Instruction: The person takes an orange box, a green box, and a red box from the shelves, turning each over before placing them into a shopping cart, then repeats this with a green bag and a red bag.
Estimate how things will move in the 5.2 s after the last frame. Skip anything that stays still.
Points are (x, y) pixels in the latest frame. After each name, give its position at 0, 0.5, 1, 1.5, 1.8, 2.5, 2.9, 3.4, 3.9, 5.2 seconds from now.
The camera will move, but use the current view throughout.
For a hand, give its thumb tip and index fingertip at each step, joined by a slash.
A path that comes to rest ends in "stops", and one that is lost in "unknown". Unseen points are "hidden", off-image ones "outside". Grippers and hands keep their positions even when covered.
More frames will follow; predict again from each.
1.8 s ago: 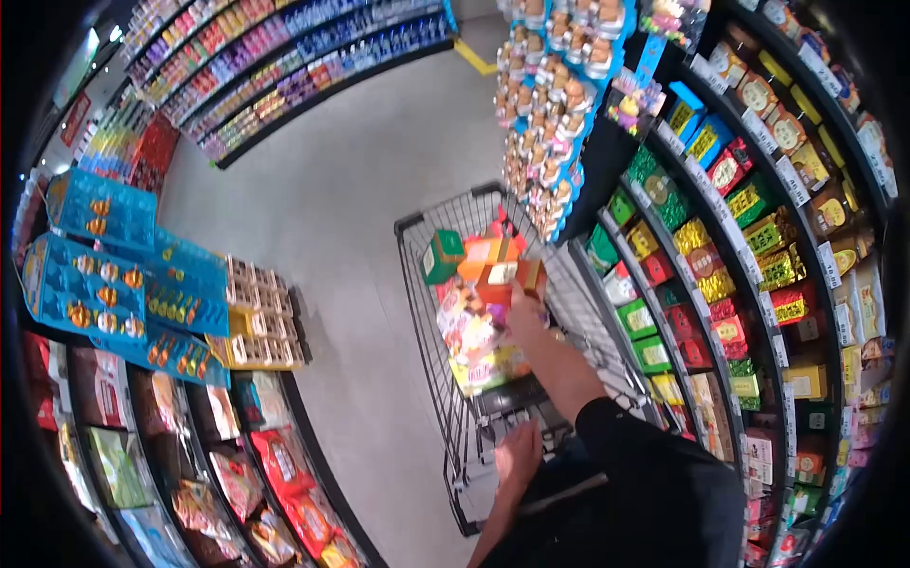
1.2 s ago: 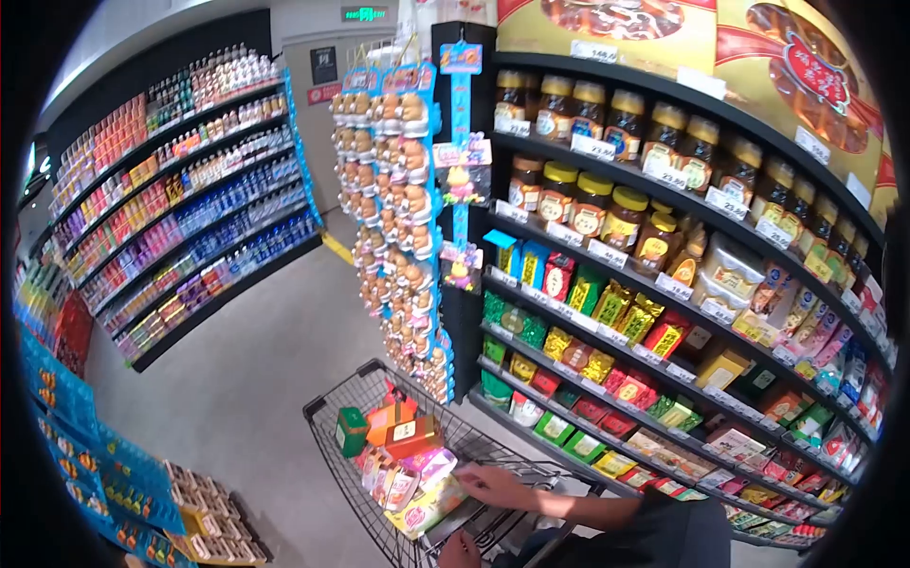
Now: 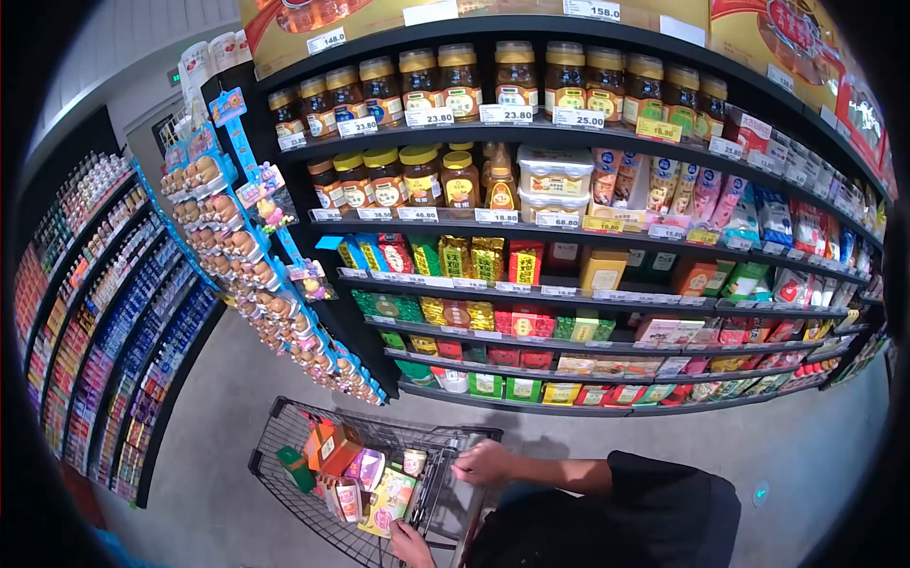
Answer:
wire shopping cart: (370, 486) (388, 479) (401, 468) (395, 458) (395, 458) (374, 474) (371, 481) (331, 491) (295, 479) (255, 436)
left hand: (404, 524)/(400, 522) (403, 510)/(397, 511) (482, 435)/(480, 429) (505, 417)/(501, 405) (516, 412)/(514, 406) (456, 555)/(459, 567) (480, 555)/outside (392, 548)/(400, 563) (329, 538)/(338, 552) (295, 377)/(295, 383)
right hand: (456, 469)/(470, 470) (472, 465)/(488, 463) (547, 414)/(549, 413) (538, 392)/(538, 389) (531, 400)/(529, 398) (464, 441)/(469, 432) (466, 435)/(475, 435) (400, 437)/(403, 431) (352, 433)/(357, 432) (323, 367)/(329, 371)

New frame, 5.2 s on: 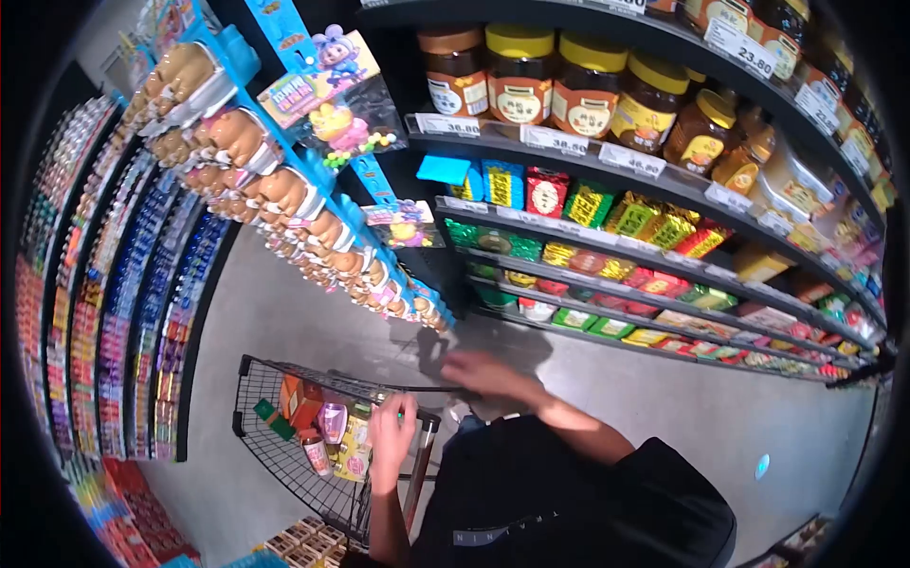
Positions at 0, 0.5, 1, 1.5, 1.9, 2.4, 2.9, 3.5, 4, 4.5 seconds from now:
wire shopping cart: (334, 440) (314, 424) stops
green tea bag with yellow label: (589, 203) (589, 203) (589, 203) (589, 203) (598, 208) (582, 211) (591, 234) (571, 305) (554, 332) (560, 335)
left hand: (412, 401)/(410, 404) (510, 195)/(503, 180) (471, 206)/(463, 191) (547, 220)/(547, 205) (596, 191)/(586, 177) (564, 238)/(565, 208) (572, 275)/(571, 266) (564, 336)/(567, 299) (557, 322)/(559, 294) (554, 361)/(546, 322)
right hand: (446, 371)/(446, 364) (554, 218)/(561, 201) (472, 181)/(487, 172) (607, 196)/(621, 193) (602, 194)/(612, 196) (593, 249)/(611, 215) (601, 286)/(611, 252) (570, 350)/(599, 312) (573, 333)/(570, 321) (589, 321)/(583, 315)

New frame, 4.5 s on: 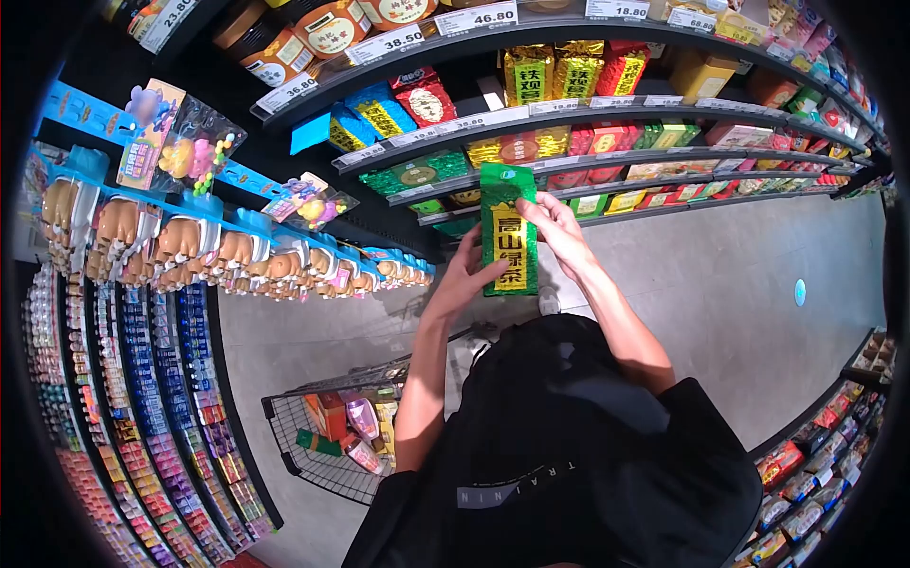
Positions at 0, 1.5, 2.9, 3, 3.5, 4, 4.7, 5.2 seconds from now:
green tea bag with yellow label: (509, 233) (522, 233) (464, 98) (464, 97) (465, 84) (467, 80) stops
left hand: (505, 263)/(485, 226) (512, 251)/(498, 223) (465, 141)/(441, 114) (458, 122)/(433, 97) (465, 102)/(444, 81) (473, 108)/(441, 79) (477, 112)/(445, 84) (481, 120)/(445, 91)
right hand: (521, 203)/(515, 201) (531, 192)/(531, 197) (466, 91)/(491, 62) (466, 88)/(487, 62) (468, 81)/(481, 64) (477, 77)/(489, 68) (483, 84)/(499, 82) (499, 96)/(502, 63)

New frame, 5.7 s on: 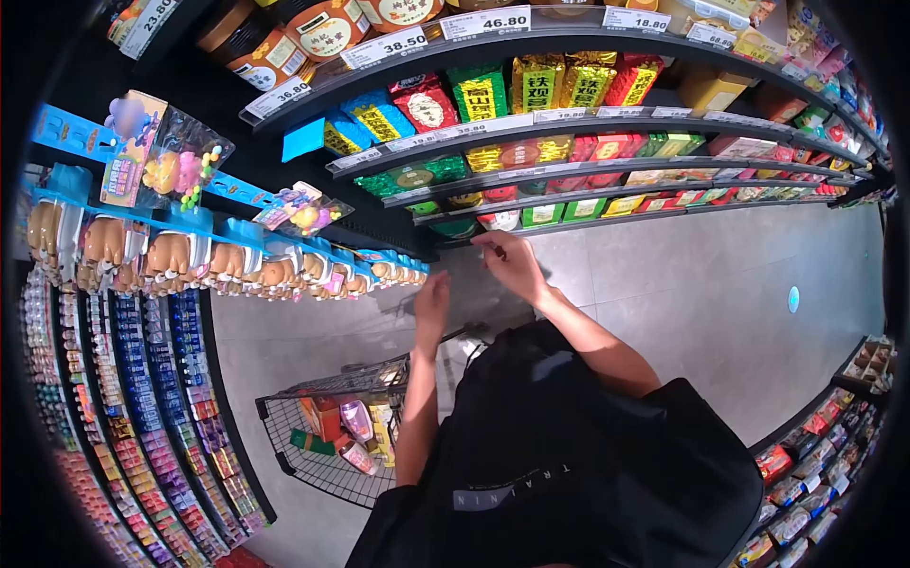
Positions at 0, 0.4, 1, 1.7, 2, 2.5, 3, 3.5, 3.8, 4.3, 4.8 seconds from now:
red tea bag with white round label: (424, 105) (424, 105) (413, 105) (412, 105) (411, 106) (414, 103) (419, 129) (413, 101) (410, 100) (426, 103) (425, 104)
left hand: (443, 283)/(445, 273) (447, 294)/(448, 284) (454, 294)/(455, 284) (423, 179)/(417, 157) (394, 121)/(375, 99) (399, 129)/(381, 104) (423, 147)/(408, 123) (410, 122)/(389, 100) (413, 116)/(384, 94) (402, 121)/(408, 93) (410, 123)/(411, 93)
right hand: (488, 246)/(478, 239) (485, 265)/(474, 260) (421, 122)/(415, 95) (409, 90)/(415, 87) (418, 88)/(405, 86) (437, 90)/(421, 85) (445, 151)/(432, 144) (435, 119)/(424, 102) (431, 97)/(421, 82) (417, 100)/(406, 87) (450, 131)/(425, 94)

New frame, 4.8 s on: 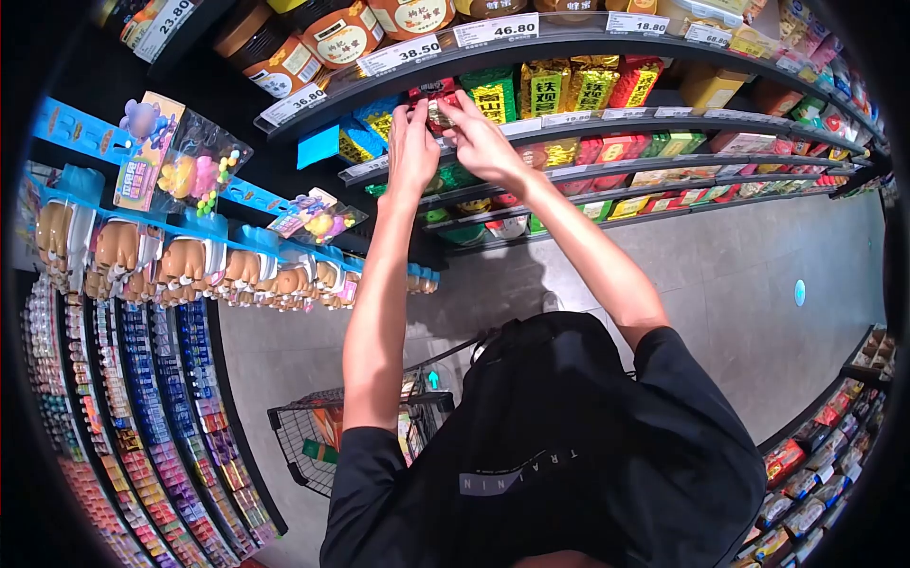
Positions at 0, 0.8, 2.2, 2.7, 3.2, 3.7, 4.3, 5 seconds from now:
wire shopping cart: (333, 439) (333, 439) (392, 435) (417, 455) (453, 472) (493, 445) (553, 403) (554, 404)
left hand: (424, 129)/(423, 100) (435, 132)/(426, 98) (421, 393)/(433, 396) (447, 391)/(460, 393) (502, 401)/(508, 404) (548, 367)/(557, 373) (613, 300)/(621, 309) (668, 213)/(658, 208)
right hand: (463, 136)/(438, 100) (450, 142)/(434, 103) (556, 243)/(544, 240) (574, 245)/(562, 240) (627, 310)/(617, 304) (684, 213)/(674, 207) (729, 151)/(721, 144) (734, 95)/(720, 75)

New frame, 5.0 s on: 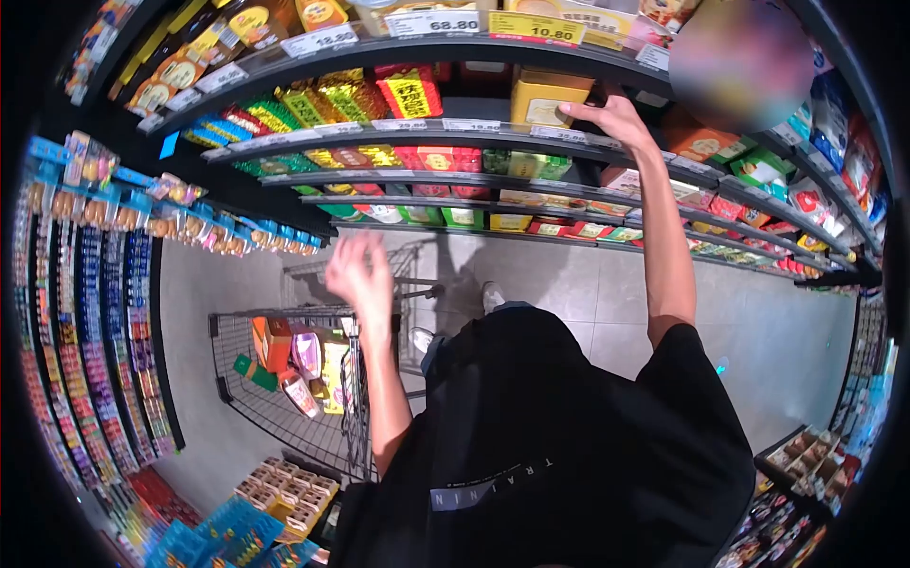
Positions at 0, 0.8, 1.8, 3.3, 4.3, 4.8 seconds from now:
yellow tea tin: (549, 101) (556, 86) (568, 121) (459, 374) (296, 411) (318, 374)
left hand: (377, 242)/(371, 233) (548, 125)/(510, 83) (538, 161)/(520, 117) (428, 410)/(420, 354) (299, 442)/(283, 399) (336, 447)/(333, 441)
right hand: (565, 108)/(571, 82) (560, 110)/(556, 104) (569, 136)/(587, 93) (466, 386)/(470, 346) (294, 436)/(284, 388) (319, 388)/(315, 360)

